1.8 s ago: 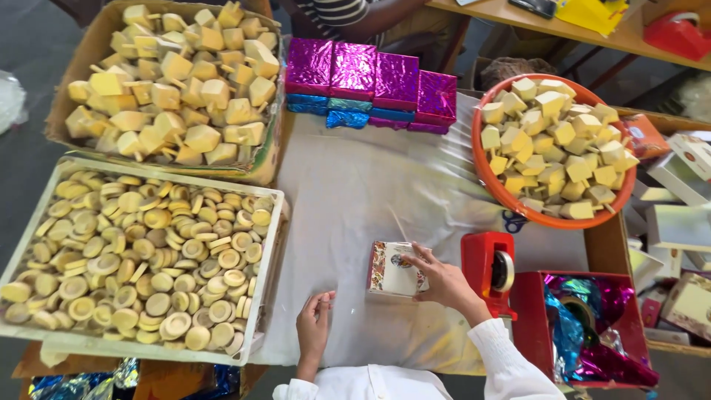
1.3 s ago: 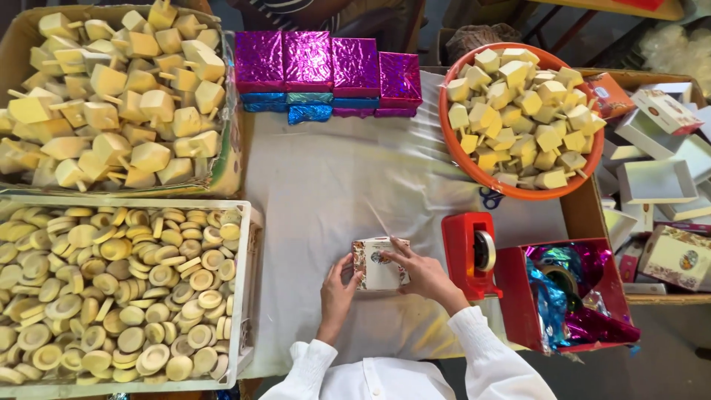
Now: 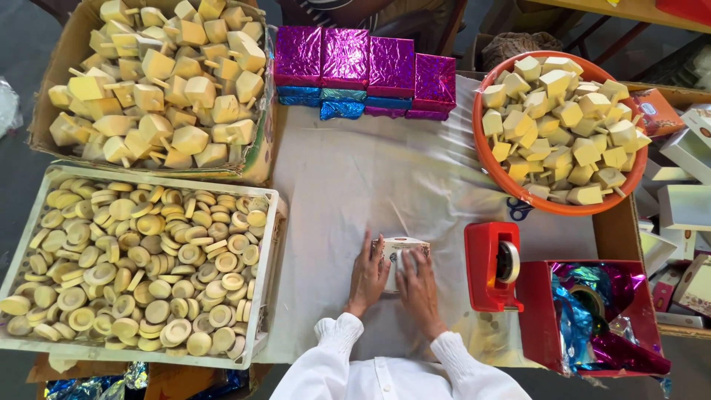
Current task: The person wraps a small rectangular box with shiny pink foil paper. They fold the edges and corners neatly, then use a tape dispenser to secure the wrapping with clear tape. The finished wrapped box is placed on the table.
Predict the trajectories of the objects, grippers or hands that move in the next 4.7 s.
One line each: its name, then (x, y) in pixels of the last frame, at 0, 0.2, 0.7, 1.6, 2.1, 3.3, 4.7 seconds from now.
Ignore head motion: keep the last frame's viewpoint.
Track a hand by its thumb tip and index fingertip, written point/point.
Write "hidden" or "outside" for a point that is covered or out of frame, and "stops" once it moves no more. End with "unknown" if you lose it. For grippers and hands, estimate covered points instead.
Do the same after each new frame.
small white wiping cloth: hidden (410, 272) (394, 261) (386, 279) (382, 270) (386, 262) (418, 247)
left hand: (388, 261)/(380, 234) (392, 269)/(368, 239) (395, 296)/(367, 250) (397, 298)/(368, 252) (396, 294)/(368, 249) stops
right hand: (398, 272)/(405, 250) (416, 282)/(410, 267) (391, 279)/(390, 259) (399, 291)/(389, 282) (388, 285)/(377, 273) (393, 279)/(382, 263) (426, 266)/(414, 248)

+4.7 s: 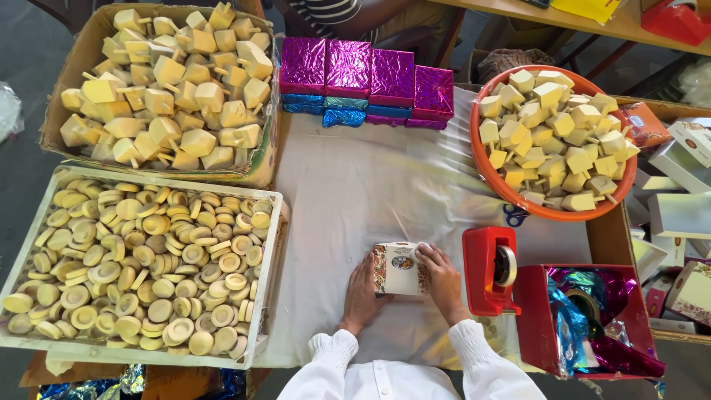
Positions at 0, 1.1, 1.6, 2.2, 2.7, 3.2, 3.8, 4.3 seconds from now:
small floral cardboard box (lid): (401, 269) (403, 268) (404, 266) (412, 264) (416, 264) (416, 271) (405, 266) (405, 266)
white cardboard box base: (400, 293) hidden hidden hidden (414, 257) hidden hidden hidden
small white wiping cloth: (420, 251) (384, 259) (419, 280) (451, 267) (406, 272) (448, 250) (412, 288) (404, 274)
left hand: (396, 294)/(370, 252) (390, 288)/(373, 253) (398, 291)/(373, 249) (394, 272)/(375, 236) (393, 283)/(390, 258) (398, 281)/(382, 248) (382, 260)/(379, 247) (381, 257)/(377, 247)
right hand: (428, 269)/(416, 252) (387, 274)/(379, 259) (424, 292)/(417, 283) (447, 267)/(447, 253) (413, 294)/(396, 273) (452, 262)/(448, 243) (422, 301)/(405, 295) (414, 292)/(397, 272)

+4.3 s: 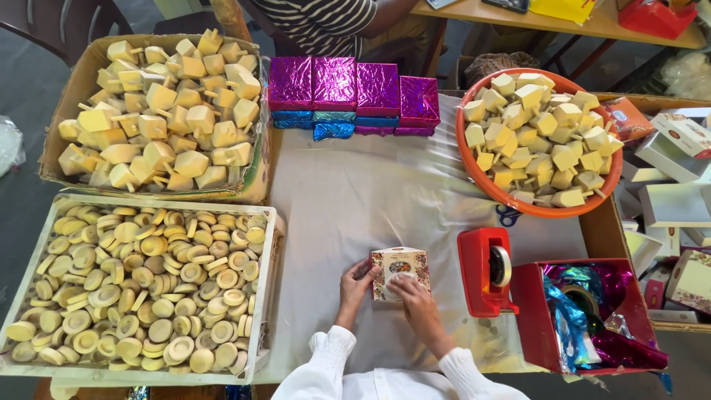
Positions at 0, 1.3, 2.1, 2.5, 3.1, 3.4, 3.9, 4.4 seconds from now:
small white wiping cloth: (398, 282) (383, 276) (380, 256) (417, 281) (377, 272) (416, 264) (387, 253) (417, 274)
left hand: (375, 267)/(371, 257) (388, 300)/(367, 259) (390, 298)/(367, 259) (393, 298)/(366, 258) (386, 298)/(367, 260) (392, 300)/(365, 260) stops
right hand: (408, 300)/(391, 281) (387, 303)/(380, 276) (391, 269)/(378, 250) (429, 287)/(418, 276) (389, 287)/(375, 268) (424, 277)/(416, 261) (398, 264)/(387, 246) (426, 286)/(414, 271)

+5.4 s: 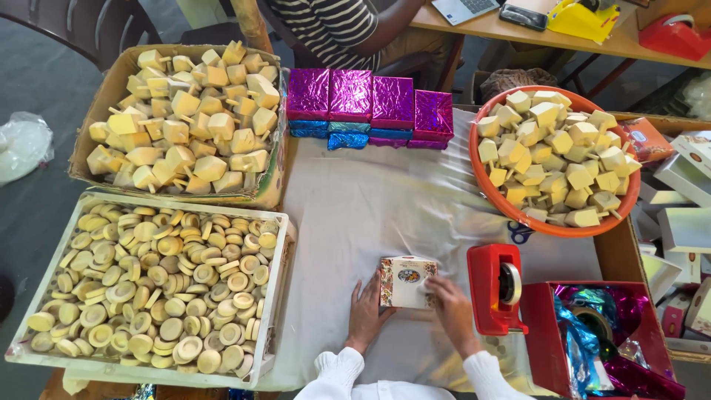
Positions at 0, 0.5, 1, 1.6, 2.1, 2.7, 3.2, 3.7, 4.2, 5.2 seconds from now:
small white wiping cloth: (425, 288) (404, 280) (420, 295) (403, 316) (445, 215) (477, 219) stops
dark green sequined cloth: hidden hidden hidden hidden hidden hidden hidden (591, 329) (580, 331) (596, 306)
left hand: (400, 308)/(375, 271) (398, 309)/(375, 271) (399, 308)/(376, 270) (399, 306)/(376, 269) (405, 312)/(373, 267) (403, 308)/(372, 266) (381, 290)/(363, 269) (404, 289)/(394, 275) (559, 317)/(564, 308) (541, 331)/(544, 328)
right hand: (435, 295)/(426, 283) (413, 292)/(401, 278) (429, 301)/(418, 290) (414, 325)/(404, 315) (443, 228)/(433, 218) (481, 328)/(479, 317) (505, 336)/(504, 320) (615, 349)/(618, 339) (599, 341)/(596, 330) (628, 315)/(629, 307)

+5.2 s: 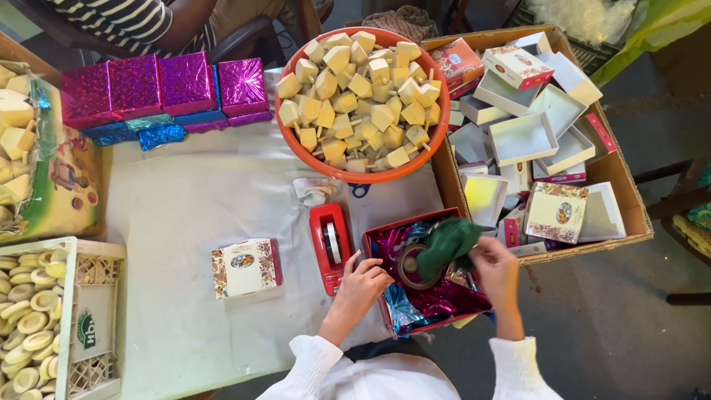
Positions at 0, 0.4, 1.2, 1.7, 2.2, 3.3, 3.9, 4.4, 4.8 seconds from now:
dark green sequined cloth: (448, 247) (431, 178) (418, 187) stops
brown packing tape roll: (419, 267) (419, 267) (419, 265) (440, 253) (445, 252) (466, 260) (496, 268) (435, 256) (443, 251)
shiny blue foil sheet: (402, 304) (402, 304) (402, 304) (402, 304) (402, 304) (402, 304) (402, 304) (404, 291) (408, 290)
left hand: (386, 285)/(389, 282) (386, 286)/(389, 282) (390, 283)/(391, 281) (392, 281)/(395, 276) (396, 286)/(395, 280) (411, 260)/(423, 253) (431, 253)/(433, 249) (395, 274)/(407, 269) (400, 279)/(404, 278)
right hand: (468, 249)/(469, 242) (437, 185)/(448, 161) (415, 293)/(418, 280) (444, 274)/(448, 264) (448, 272)/(453, 262) (462, 289)/(471, 280) (493, 294)/(503, 291) (436, 286)/(445, 275) (445, 280)/(455, 270)

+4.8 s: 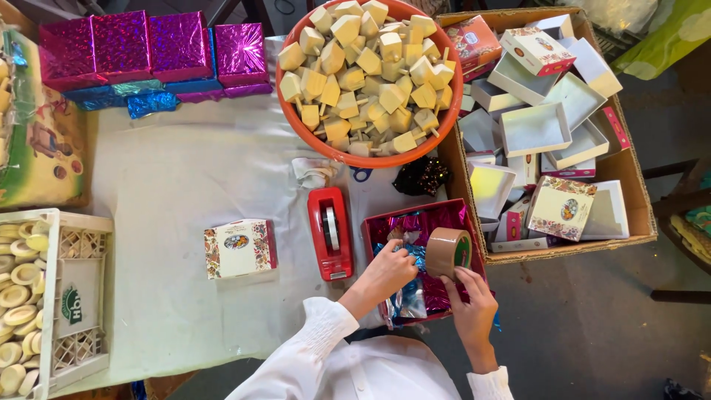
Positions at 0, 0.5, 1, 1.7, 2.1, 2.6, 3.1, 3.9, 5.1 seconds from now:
brown packing tape roll: (449, 252) (431, 262) (428, 257) (438, 251) (436, 245) (436, 245) (436, 245) (436, 245) hidden
shiny pink foil sheet with silver back: (433, 280) (428, 282) (425, 278) (419, 280) (424, 278) (407, 271) (417, 263) (416, 269) (421, 264)
shiny blue foil sheet: (408, 287) (394, 297) (396, 292) (397, 292) (396, 287) (378, 242) stops
left hand: (399, 272)/(403, 272) (393, 278)/(393, 269) (407, 271)/(404, 266) (417, 261)/(414, 261) (408, 245)/(407, 242) (389, 242)/(385, 238) (431, 274)/(424, 245) (438, 255)/(406, 230) (468, 256)/(448, 225)
right hand: (446, 278)/(457, 269) (428, 285)/(434, 274) (422, 280)/(426, 272) (436, 279)/(431, 264) (432, 277)/(435, 258) (426, 265)/(429, 251) (444, 257)/(444, 252) (413, 292)/(411, 262) (406, 303)/(415, 284)

